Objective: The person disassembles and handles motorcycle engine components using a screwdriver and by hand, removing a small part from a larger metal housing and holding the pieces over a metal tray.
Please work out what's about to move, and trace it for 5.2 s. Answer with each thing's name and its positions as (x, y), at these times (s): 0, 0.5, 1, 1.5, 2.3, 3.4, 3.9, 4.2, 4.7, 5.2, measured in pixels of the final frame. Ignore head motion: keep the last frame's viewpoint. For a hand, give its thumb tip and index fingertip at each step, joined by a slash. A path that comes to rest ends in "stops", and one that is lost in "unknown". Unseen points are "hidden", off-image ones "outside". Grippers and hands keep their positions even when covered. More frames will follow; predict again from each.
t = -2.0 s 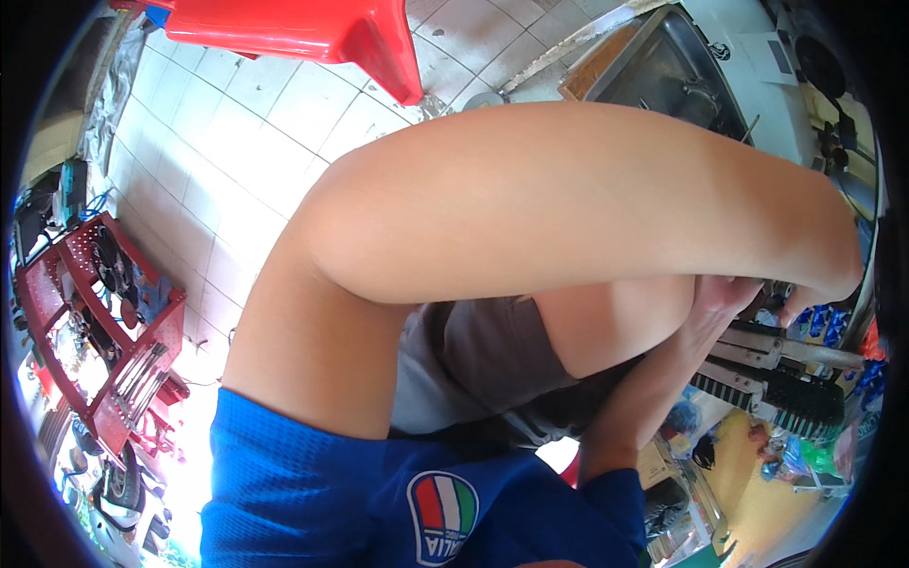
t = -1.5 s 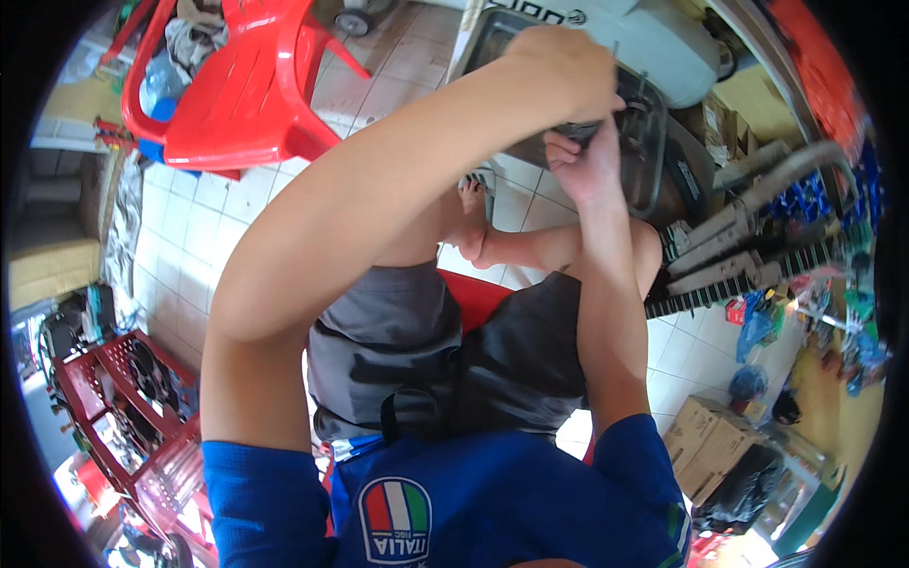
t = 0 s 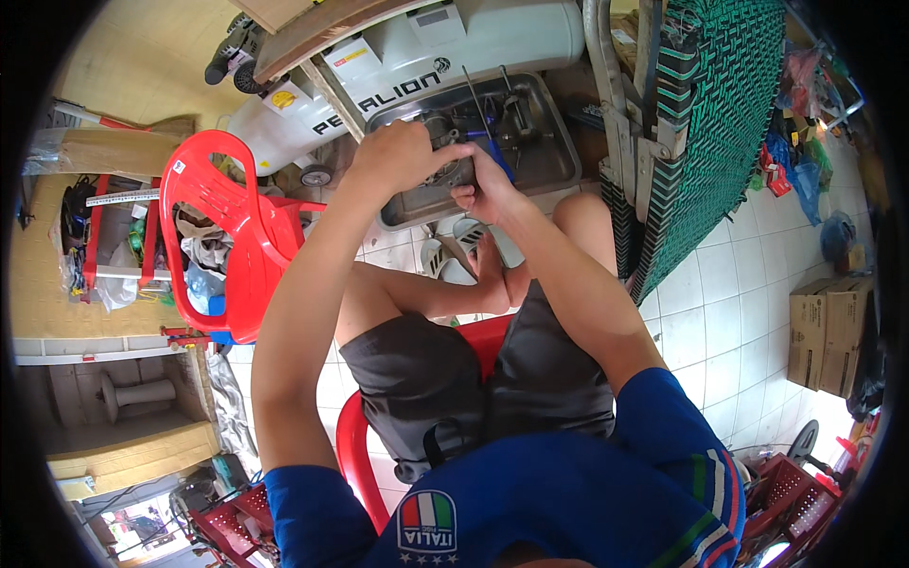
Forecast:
round metal end cover with inner gear: (442, 149) (448, 143) (441, 152) (451, 142) hidden (466, 146) (459, 155) hidden hidden hidden
flanged metal housing with shaft: (453, 172) (461, 166) (452, 178) (458, 176) (469, 177) (471, 177) (472, 173) (467, 179) stops
left hand: (447, 177)/(414, 148) (450, 175)/(428, 139) (463, 150)/(418, 133) (468, 168)/(429, 128) (469, 166)/(445, 134) (477, 181)/(461, 137) (462, 186)/(462, 139) (454, 185)/(433, 154) (455, 191)/(440, 156) (458, 180)/(440, 147)

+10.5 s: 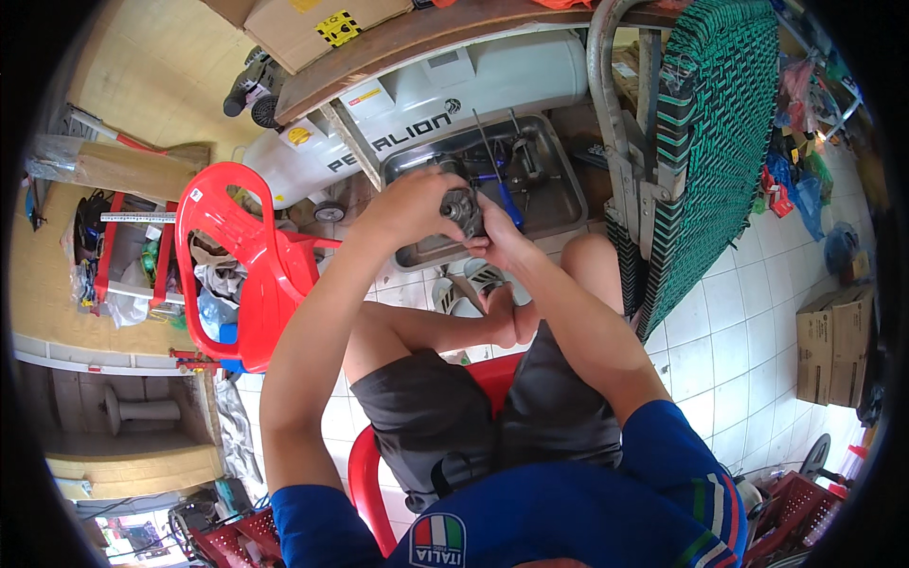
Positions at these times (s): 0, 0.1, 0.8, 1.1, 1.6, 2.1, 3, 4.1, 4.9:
left hand: (472, 232)/(461, 187) (454, 231)/(439, 192) (477, 233)/(461, 190) (476, 215)/(450, 179) (479, 235)/(472, 174) (484, 231)/(485, 174) (458, 235)/(461, 170) (472, 219)/(445, 177) (454, 236)/(451, 185)

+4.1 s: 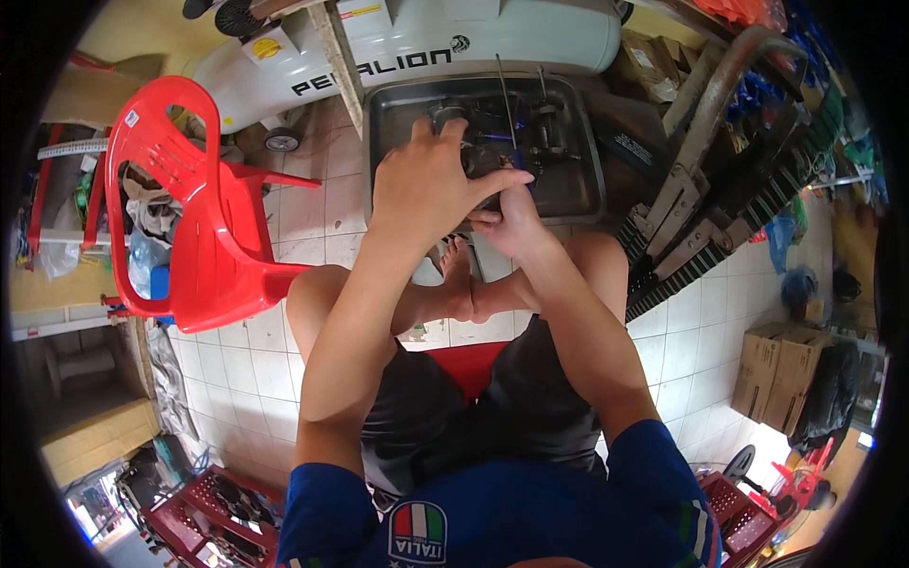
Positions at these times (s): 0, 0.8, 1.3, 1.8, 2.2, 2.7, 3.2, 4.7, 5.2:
round metal end cover with inner gear: (476, 163) (459, 178) (461, 179) (475, 164) (473, 171) (463, 171) (474, 181) (454, 159) (485, 164)
flanged metal housing with shaft: (486, 202) (477, 197) (465, 209) (480, 196) (483, 191) (474, 192) (482, 191) (459, 196) (493, 181)
left hand: (490, 195)/(462, 133) (463, 213)/(472, 146) (471, 206)/(466, 143) (477, 195)/(471, 131) (469, 213)/(476, 138) (475, 214)/(472, 137) (482, 229)/(494, 154) (480, 168)/(466, 154) (484, 209)/(482, 137)
right hand: (487, 169)/(475, 166) (478, 165)/(462, 177) (481, 162)/(462, 174) (488, 157)/(471, 165) (489, 154)/(469, 167) (484, 152)/(467, 167) (486, 159)/(468, 168) (477, 155)/(462, 167) (503, 145)/(479, 149)

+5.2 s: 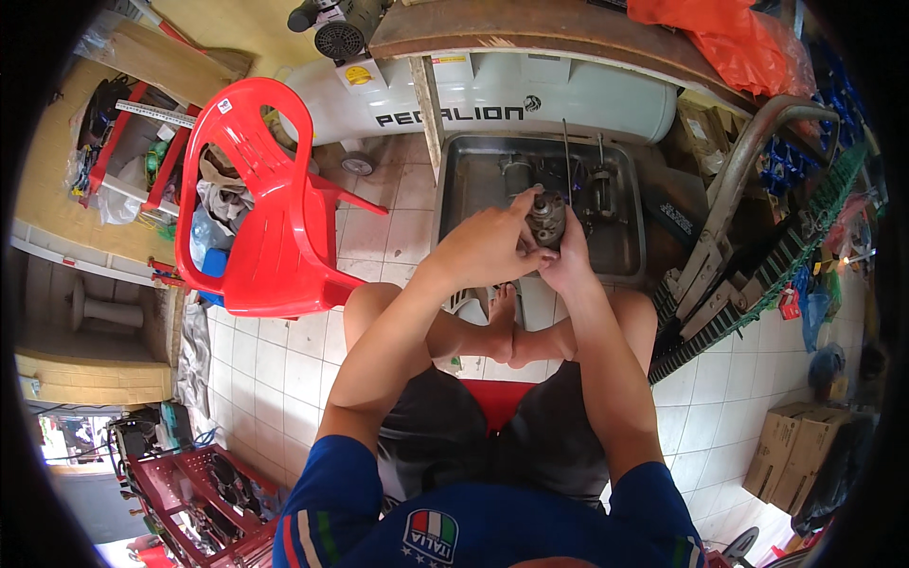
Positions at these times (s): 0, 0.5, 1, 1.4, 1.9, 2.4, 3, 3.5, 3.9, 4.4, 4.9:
round metal end cover with inner gear: (544, 216) (522, 205) (535, 225) (529, 213) (524, 218) (525, 216) (529, 227) (532, 227) (517, 222) (522, 220) (529, 213)
flanged metal housing with shaft: (548, 234) (520, 242) (543, 237) (536, 242) (533, 243) (535, 239) (541, 239) (543, 236) (532, 227) (534, 224) (535, 236)
left hand: (537, 255)/(544, 193) (532, 209)/(534, 188) (545, 257)/(557, 201) (544, 235)/(514, 191) (545, 229)/(501, 185) (540, 245)/(530, 191) (531, 260)/(543, 193) (538, 258)/(545, 200) (525, 251)/(536, 197) (529, 250)/(541, 196) (547, 237)/(524, 195)
right hand: (562, 203)/(540, 204) (539, 210)/(527, 221) (556, 205)/(537, 210) (550, 219)/(539, 206) (551, 209)/(536, 220) (550, 209)/(536, 214) (553, 207)/(540, 218) (554, 208)/(537, 213) (544, 204)/(526, 206) (548, 200)/(530, 201) (556, 203)/(540, 206)

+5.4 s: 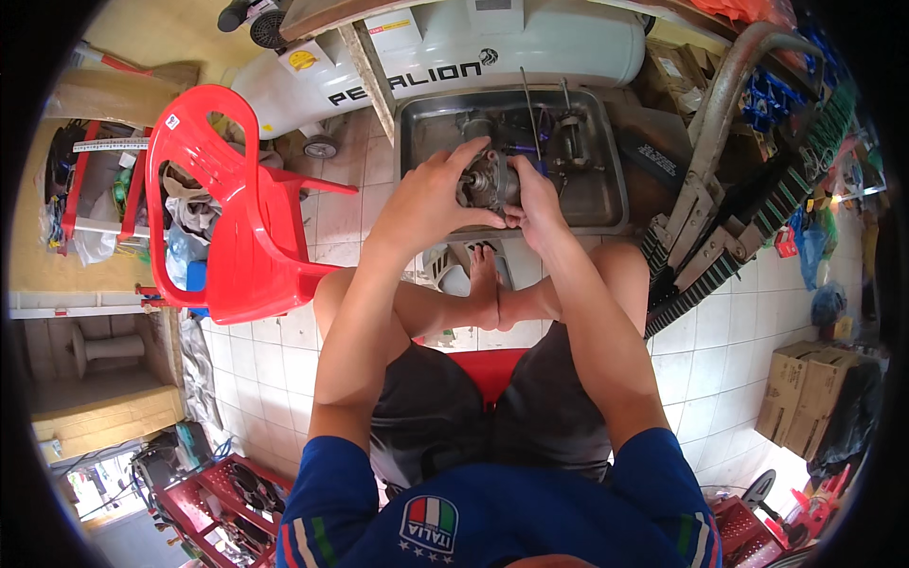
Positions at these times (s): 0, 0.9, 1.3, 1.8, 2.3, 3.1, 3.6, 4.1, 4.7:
round metal end cover with inner gear: (481, 183) (479, 184) (477, 182) (397, 131) (417, 150) (457, 170) (468, 162) (467, 169) (472, 179)
flanged metal housing with shaft: (506, 187) (502, 190) (501, 187) (513, 166) (517, 170) (504, 176) stops
left hand: (491, 227)/(484, 149) (499, 215)/(492, 160) (489, 208)/(488, 155) (403, 160)/(392, 101) (372, 161)/(417, 113) (447, 185)/(452, 146) (473, 188)/(465, 140) (472, 197)/(468, 149) (475, 209)/(476, 156)
right hand: (514, 160)/(499, 168) (507, 164)/(492, 178) (504, 160)/(487, 172) (537, 145)/(523, 151) (541, 150)/(522, 162) (522, 147)/(518, 163) (521, 153)/(517, 165) (519, 157)/(512, 166) (514, 157)/(511, 168)

